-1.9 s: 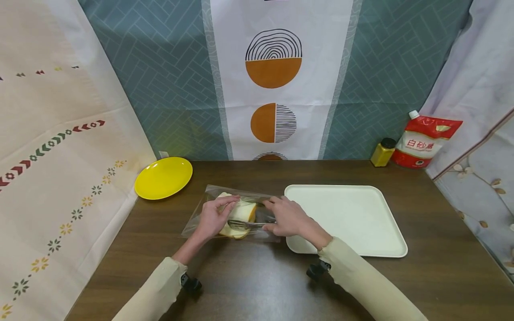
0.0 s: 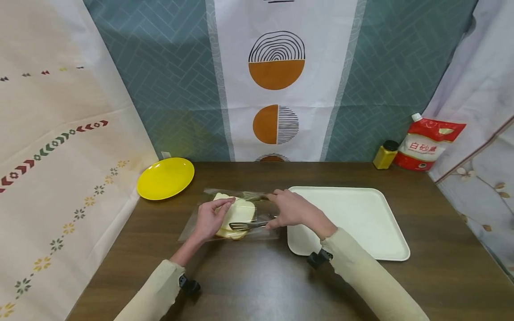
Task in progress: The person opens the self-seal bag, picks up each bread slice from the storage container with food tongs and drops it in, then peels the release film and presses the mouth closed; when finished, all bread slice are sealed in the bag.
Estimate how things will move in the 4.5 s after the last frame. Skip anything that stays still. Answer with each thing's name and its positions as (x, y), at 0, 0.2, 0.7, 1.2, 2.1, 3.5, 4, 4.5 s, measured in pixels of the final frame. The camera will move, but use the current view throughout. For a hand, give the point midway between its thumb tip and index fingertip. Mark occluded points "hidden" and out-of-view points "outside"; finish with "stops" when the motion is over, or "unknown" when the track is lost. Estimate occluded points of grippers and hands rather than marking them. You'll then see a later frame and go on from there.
metal food tongs: (266, 222) (274, 222) (295, 225) (335, 215) (401, 225) hidden (434, 239) (434, 239)
right hand: (265, 213) (272, 213) (292, 216) (327, 212) (395, 215) unknown

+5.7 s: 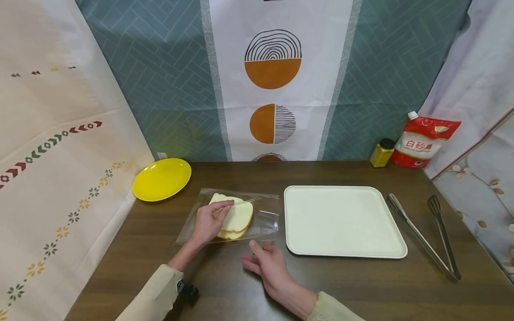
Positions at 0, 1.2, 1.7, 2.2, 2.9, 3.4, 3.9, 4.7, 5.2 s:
clear self-seal bag: (232, 217) (234, 217) (234, 219) (240, 219) (241, 220) (240, 219) (235, 214) (240, 205) (243, 185)
bread slice: (235, 214) (235, 214) (232, 216) (237, 215) (237, 215) (235, 215) (226, 211) (228, 214) (238, 195)
bread slice: (232, 235) (232, 235) (227, 234) (236, 235) (237, 235) (235, 235) (233, 229) (247, 209) (247, 179)
left hand: (230, 205) (231, 207) (242, 188) (262, 195) (265, 200) (260, 192) (243, 175) (211, 167) (200, 161)
right hand: (255, 245) (251, 239) (249, 242) (251, 242) (253, 242) (255, 240) (263, 224) (269, 192) (274, 165)

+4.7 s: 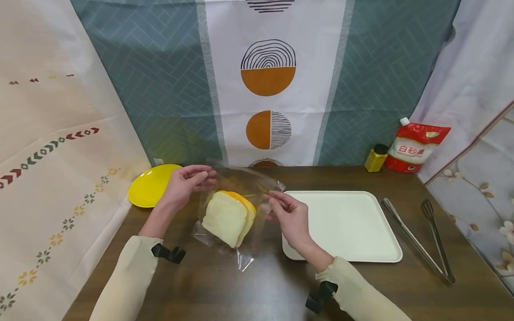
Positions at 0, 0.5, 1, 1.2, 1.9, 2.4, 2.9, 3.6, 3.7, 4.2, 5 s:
clear self-seal bag: (236, 210) (239, 190) (241, 180) (240, 178) (237, 186) (235, 195) (232, 211) (232, 213) (232, 214) (234, 216) (237, 218)
bread slice: (225, 219) (234, 200) (239, 194) (239, 191) (235, 204) (232, 216) (230, 233) (229, 238) (229, 237) (231, 240) (227, 246)
bread slice: (243, 214) (243, 184) (246, 172) (246, 169) (240, 181) (236, 194) (234, 212) (232, 216) (232, 216) (233, 218) hidden
thin release film strip: hidden hidden (231, 143) (231, 137) (227, 145) (229, 154) (227, 173) (228, 176) (228, 177) (233, 181) (239, 183)
left hand: (208, 172) (196, 166) (193, 157) (192, 155) (191, 163) (188, 177) (184, 196) (183, 204) (184, 204) (189, 207) (192, 208)
right hand: (265, 197) (270, 170) (276, 148) (275, 145) (275, 150) (274, 162) (265, 176) (266, 178) (268, 178) (270, 172) (187, 202)

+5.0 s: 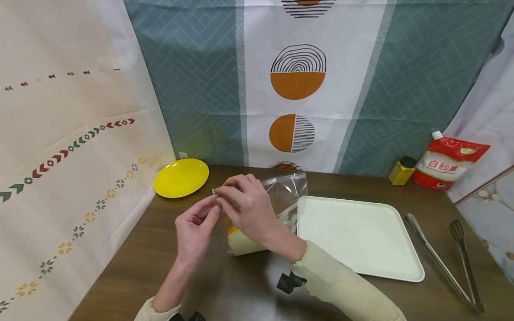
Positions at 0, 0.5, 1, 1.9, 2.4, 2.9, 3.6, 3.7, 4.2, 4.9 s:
thin release film strip: (263, 182) (266, 183) (267, 183) (264, 183) (264, 183) (258, 185) (258, 178) (261, 176) (279, 168) (315, 154)
right hand: (213, 196) (216, 197) (216, 199) (217, 194) (220, 188) (231, 176) (270, 151) (276, 149) (307, 136) (349, 123)

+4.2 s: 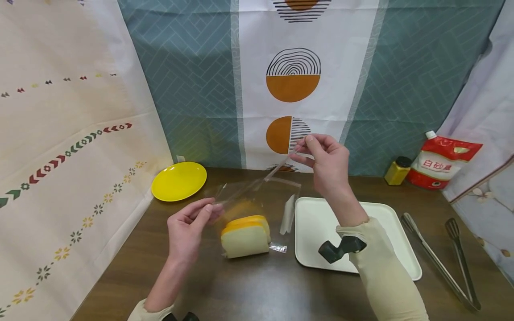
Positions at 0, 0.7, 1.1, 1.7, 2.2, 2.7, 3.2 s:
thin release film strip: (275, 169) (311, 155) (326, 154) (338, 153) (364, 170) (372, 193) (387, 220)
right hand: (302, 137) (343, 124) (365, 121) (381, 119) (392, 124) (395, 149) (409, 174)

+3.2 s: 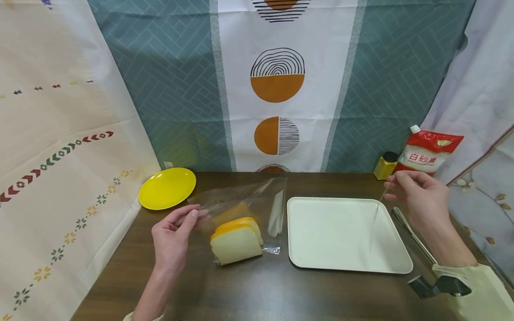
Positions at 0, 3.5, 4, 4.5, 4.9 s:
thin release film strip: (375, 217) (387, 279) (389, 282) (360, 281) (360, 281)
right hand: (395, 170) (424, 280) (434, 285) (414, 265) (296, 204)

